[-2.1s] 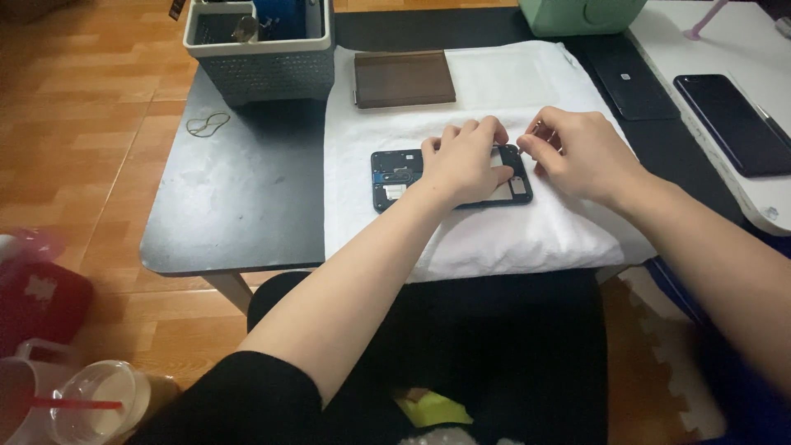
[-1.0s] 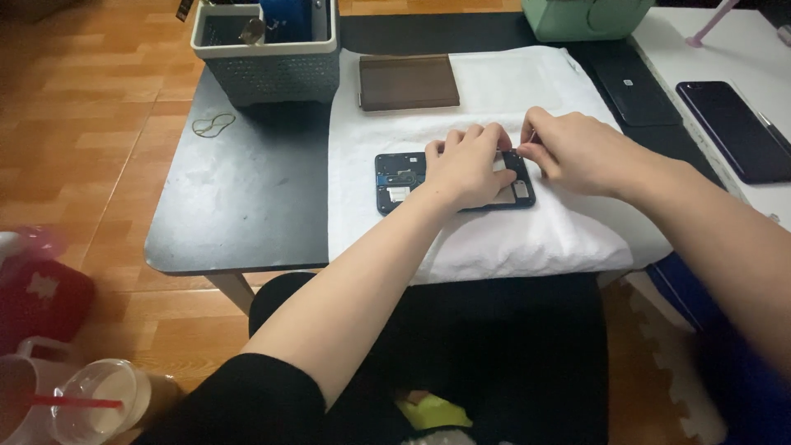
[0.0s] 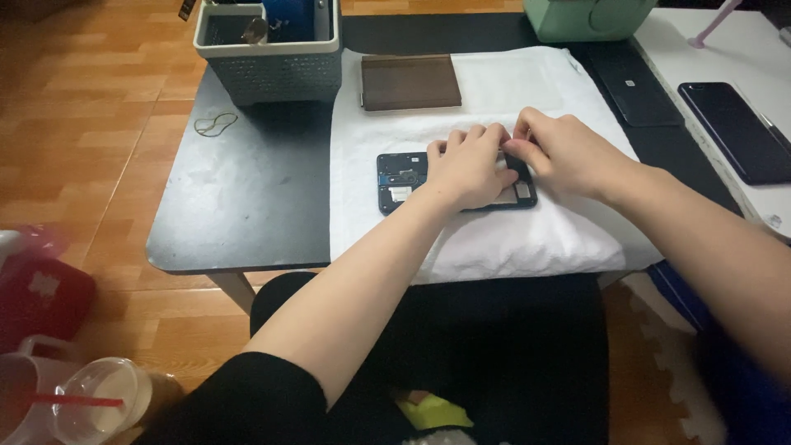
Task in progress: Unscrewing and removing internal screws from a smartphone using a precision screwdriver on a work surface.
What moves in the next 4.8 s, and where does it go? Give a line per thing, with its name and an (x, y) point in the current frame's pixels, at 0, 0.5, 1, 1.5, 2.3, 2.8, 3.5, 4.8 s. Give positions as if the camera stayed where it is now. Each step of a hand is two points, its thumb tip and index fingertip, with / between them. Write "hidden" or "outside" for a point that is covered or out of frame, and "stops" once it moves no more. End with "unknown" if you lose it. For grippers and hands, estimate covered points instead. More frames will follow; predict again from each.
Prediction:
small metal precision screwdriver: (525, 140) (526, 143) (530, 145) (545, 143) (550, 149) (550, 150) (549, 145) (540, 147)
left hand: (513, 175)/(505, 146) (510, 176)/(507, 150) (510, 176)/(515, 162) stops
right hand: (510, 141)/(522, 151) (529, 140)/(536, 143) (531, 144)/(534, 146) (531, 150)/(535, 154) (531, 151)/(538, 167) (530, 147)/(538, 169) (537, 152)/(541, 150) (528, 138)/(551, 157)

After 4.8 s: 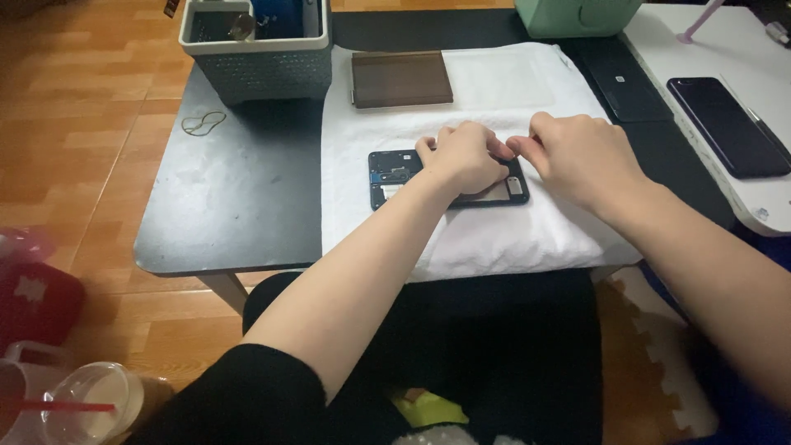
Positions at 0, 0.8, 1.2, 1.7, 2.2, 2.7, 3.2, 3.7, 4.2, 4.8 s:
small metal precision screwdriver: (533, 142) (530, 149) (530, 148) (527, 149) (534, 151) (532, 152) (525, 153) (517, 155) stops
right hand: (520, 134)/(543, 153) (526, 136)/(547, 164) (524, 136)/(547, 166) (523, 146)/(535, 157) (536, 160)/(535, 150) (539, 166)/(529, 161) (519, 149)/(521, 158) (524, 154)/(520, 149) (518, 147)/(514, 144) (506, 148)/(506, 132)

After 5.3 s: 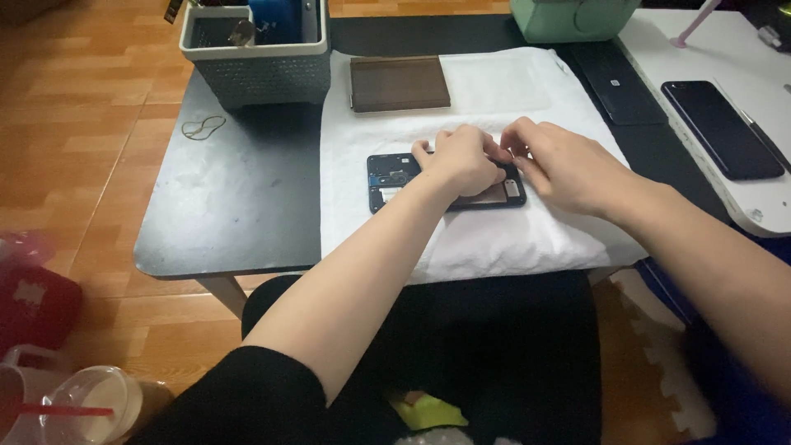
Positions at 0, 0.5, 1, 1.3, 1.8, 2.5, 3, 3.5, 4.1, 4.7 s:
small metal precision screwdriver: (517, 156) (517, 149) (526, 153) (531, 151) (555, 159) (557, 161) (557, 161) (565, 141) (525, 131) (516, 126)
left hand: (501, 177)/(503, 164) (501, 176)/(502, 161) (502, 177)/(505, 161) (502, 176)/(507, 161) (503, 156)/(498, 157) (359, 94)/(370, 75) (346, 104)/(368, 96) (371, 85)/(386, 88) (468, 154)/(468, 148) (469, 154)/(467, 150)
right hand: (519, 158)/(511, 148) (513, 149)/(510, 149) (521, 164)/(515, 152) (524, 161)/(520, 150) (548, 159)/(549, 144) (549, 159)/(549, 148) (547, 161)/(546, 149) (539, 147)/(547, 144) (515, 131)/(514, 142) (506, 129)/(513, 142)

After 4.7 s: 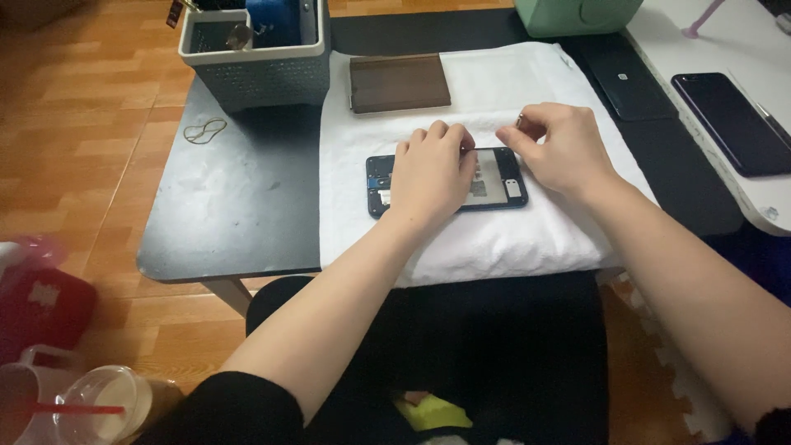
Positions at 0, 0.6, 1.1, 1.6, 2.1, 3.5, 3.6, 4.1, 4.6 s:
small metal precision screwdriver: (518, 125) (520, 127) (524, 129) (512, 137) (516, 139) (507, 136) (507, 137) (498, 132) hidden
left hand: (470, 154)/(468, 149) (471, 154)/(468, 149) (469, 156)/(467, 151) (469, 155)/(467, 151) (468, 160)/(466, 154) (485, 154)/(493, 143) (485, 153)/(494, 143) (484, 153)/(491, 145) (477, 149)/(495, 154)
right hand: (507, 127)/(515, 140) (508, 128)/(521, 148) (523, 130)/(540, 150) (516, 113)/(540, 153) (506, 138)/(535, 155) (514, 132)/(523, 140) (513, 133)/(523, 140) (502, 128)/(513, 131) (511, 139)/(494, 123)

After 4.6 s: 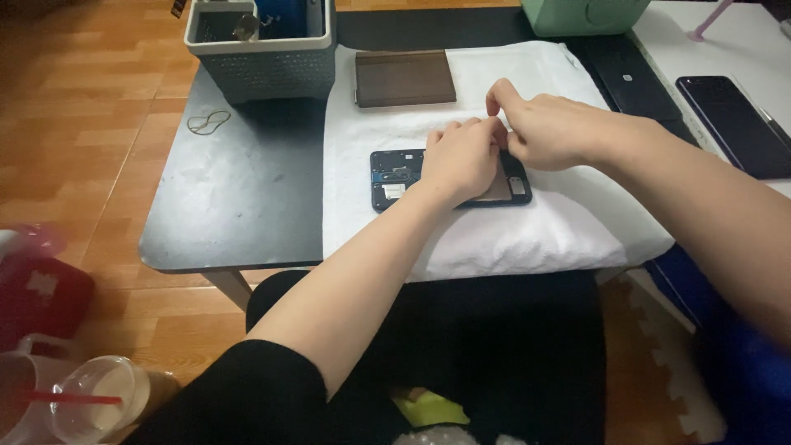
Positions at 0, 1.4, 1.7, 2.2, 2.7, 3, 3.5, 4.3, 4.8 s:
left hand: (483, 144)/(501, 150) (480, 143)/(508, 154) (481, 144)/(509, 153) (480, 147)/(507, 154) (480, 151)/(509, 154) (478, 147)/(507, 154) (482, 164)/(506, 158) (480, 153)/(512, 158) (477, 150)/(503, 160)
right hand: (518, 134)/(501, 118) (512, 131)/(505, 119) (519, 137)/(505, 117) (511, 144)/(503, 119) (511, 140)/(503, 116) (515, 140)/(498, 121) (515, 136)/(505, 119) (518, 134)/(504, 120) (497, 132)/(504, 119)

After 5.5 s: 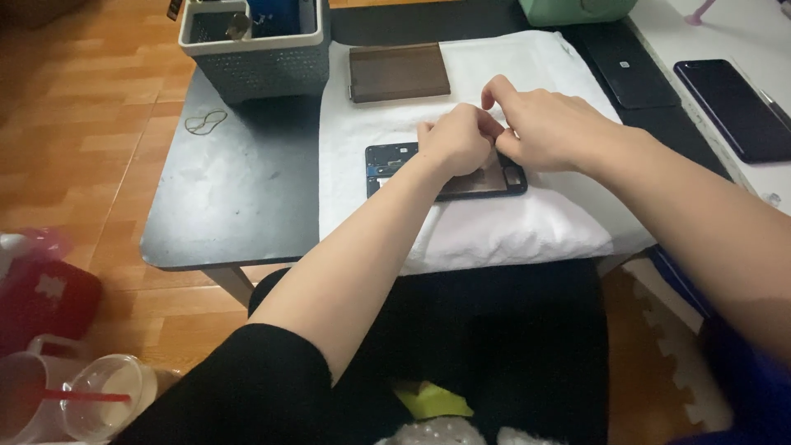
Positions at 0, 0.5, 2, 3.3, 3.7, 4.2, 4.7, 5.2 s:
small metal precision screwdriver: hidden hidden (513, 118) (529, 122) (533, 119) (534, 126) (532, 122) (523, 128)
left hand: (470, 149)/(504, 148) (471, 143)/(505, 149) (477, 145)/(501, 147) (487, 142)/(504, 137) stops
right hand: (501, 132)/(495, 111) (505, 129)/(495, 108) (501, 125)/(500, 102) (520, 122)/(518, 128) (523, 106)/(527, 137) (525, 117)/(526, 139) (519, 122)/(530, 143) (517, 130)/(525, 128)

